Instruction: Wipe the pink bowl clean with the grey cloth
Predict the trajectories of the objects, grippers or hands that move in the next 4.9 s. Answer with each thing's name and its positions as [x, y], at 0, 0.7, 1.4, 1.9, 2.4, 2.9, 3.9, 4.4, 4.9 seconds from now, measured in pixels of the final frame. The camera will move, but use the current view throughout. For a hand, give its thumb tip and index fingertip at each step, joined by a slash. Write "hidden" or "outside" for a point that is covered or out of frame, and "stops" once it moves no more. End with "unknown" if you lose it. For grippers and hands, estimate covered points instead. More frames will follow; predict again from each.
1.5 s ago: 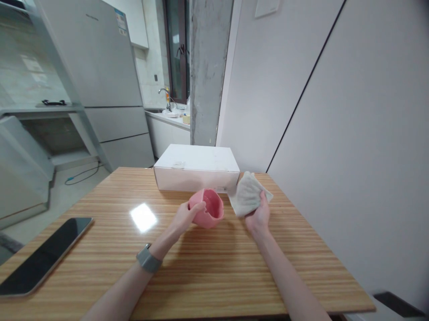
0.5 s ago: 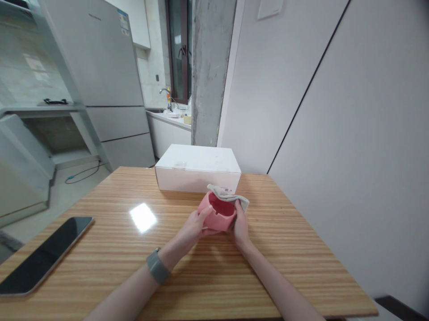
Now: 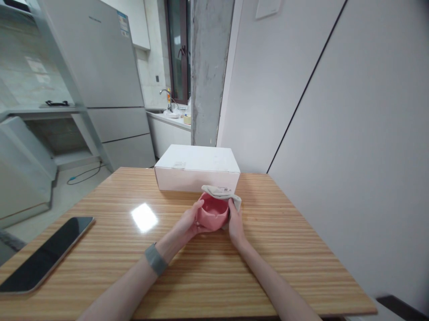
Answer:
pink bowl: [214, 212] [217, 218] [219, 216] [215, 206] [219, 215] [210, 204] [208, 202] [217, 215] [208, 203]
left hand: [204, 201]/[211, 202] [205, 202]/[215, 209] [206, 202]/[217, 207] [207, 204]/[212, 204] [206, 203]/[215, 207] [209, 206]/[211, 202] [212, 208]/[210, 203] [206, 207]/[215, 212] [210, 211]/[212, 201]
right hand: [228, 199]/[224, 193] [232, 195]/[226, 192] [238, 197]/[230, 193] [233, 203]/[230, 193] [233, 196]/[226, 192] [228, 206]/[226, 196] [227, 207]/[226, 195] [232, 196]/[226, 194] [226, 205]/[225, 194]

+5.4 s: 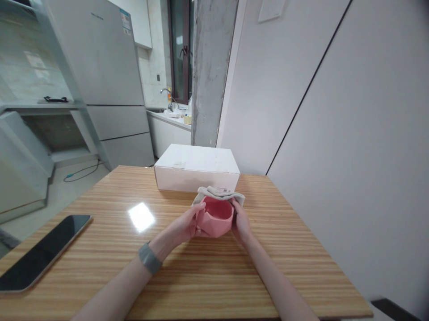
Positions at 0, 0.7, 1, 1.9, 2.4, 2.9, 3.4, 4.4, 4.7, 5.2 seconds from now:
pink bowl: [216, 217] [214, 205] [217, 215] [216, 206] [215, 208] [210, 202] [219, 214] [227, 210] [231, 209] [257, 205]
grey cloth: [220, 193] [228, 195] [223, 194] [213, 234] [225, 229] [222, 225] [230, 192] [235, 229] [267, 254] [271, 255]
left hand: [206, 204]/[215, 207] [206, 205]/[212, 204] [207, 206]/[214, 208] [216, 226]/[206, 188] [221, 228]/[207, 191] [220, 219]/[199, 190] [221, 219]/[217, 207] unknown
right hand: [231, 197]/[224, 194] [233, 204]/[231, 195] [235, 197]/[228, 195] [220, 202]/[205, 201] [228, 202]/[222, 199] [226, 200]/[215, 196] [234, 201]/[224, 197] [250, 209]/[234, 208] [273, 227]/[261, 235] [282, 235]/[281, 227]

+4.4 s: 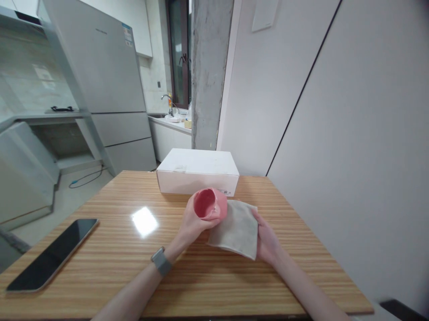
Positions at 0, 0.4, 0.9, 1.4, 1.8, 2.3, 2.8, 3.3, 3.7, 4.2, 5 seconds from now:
pink bowl: [227, 211] [230, 210] [256, 205] [258, 203] [254, 205] stops
grey cloth: [235, 229] [271, 255] [277, 256] stops
right hand: [249, 209]/[234, 209] [272, 226]/[261, 235] [283, 235]/[281, 227] [289, 231]/[286, 224] [221, 262]/[220, 273] [216, 265]/[214, 277] stops

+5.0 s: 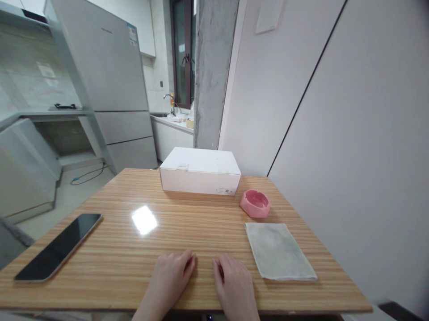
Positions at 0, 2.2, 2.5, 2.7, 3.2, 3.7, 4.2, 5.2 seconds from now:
pink bowl: [255, 203] [153, 192] [152, 196] stops
grey cloth: [278, 251] [278, 251] [279, 255] [277, 263] [190, 277] [120, 262] stops
left hand: [192, 255]/[189, 265] [164, 195]/[147, 181] unknown
right hand: [216, 259]/[217, 273] [263, 231]/[260, 231] [278, 229]/[273, 226] [273, 232]/[270, 231] [240, 231]/[238, 225] [238, 241]/[237, 246] [221, 249]/[222, 261] [222, 253]/[223, 264]

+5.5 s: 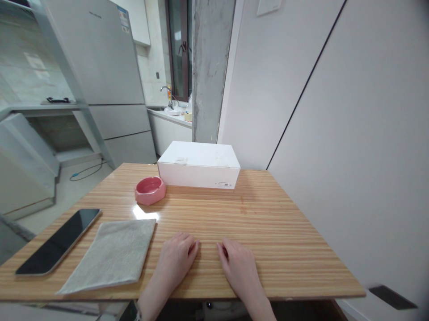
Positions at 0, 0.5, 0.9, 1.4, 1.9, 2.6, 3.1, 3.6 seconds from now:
pink bowl: [150, 190] [150, 190] [150, 190] [150, 190] [150, 190] [153, 189] [188, 190] [208, 194]
left hand: [196, 240]/[192, 252] [195, 241]/[192, 253] [195, 240]/[193, 252] [196, 240]/[192, 252] [196, 242]/[193, 252] [159, 190]/[145, 176] [196, 194]/[189, 177] [217, 203]/[203, 176]

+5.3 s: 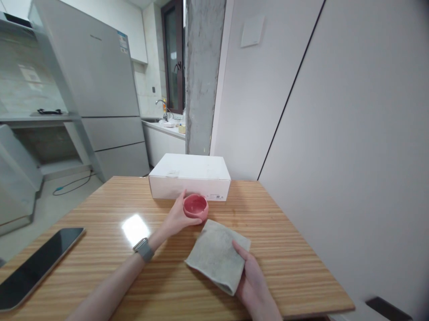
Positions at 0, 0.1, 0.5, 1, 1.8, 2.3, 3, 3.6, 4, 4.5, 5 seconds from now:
pink bowl: hidden [195, 209] [199, 210] [200, 219] [191, 217] [187, 224] [195, 216] [187, 227] [193, 222] [186, 230] [195, 223]
grey cloth: [218, 256] [226, 242] [213, 204] [206, 202] [200, 210] [194, 218] [203, 212] [198, 219] [203, 216] [200, 223] [206, 216]
right hand: [230, 242]/[222, 241] [239, 229]/[232, 229] [215, 203]/[212, 201] [213, 215]/[210, 203] [197, 220]/[191, 209] [191, 238]/[186, 218] [199, 230]/[192, 213] [192, 239]/[182, 227] [198, 228]/[190, 228] [193, 244]/[184, 230] [203, 228]/[197, 234]

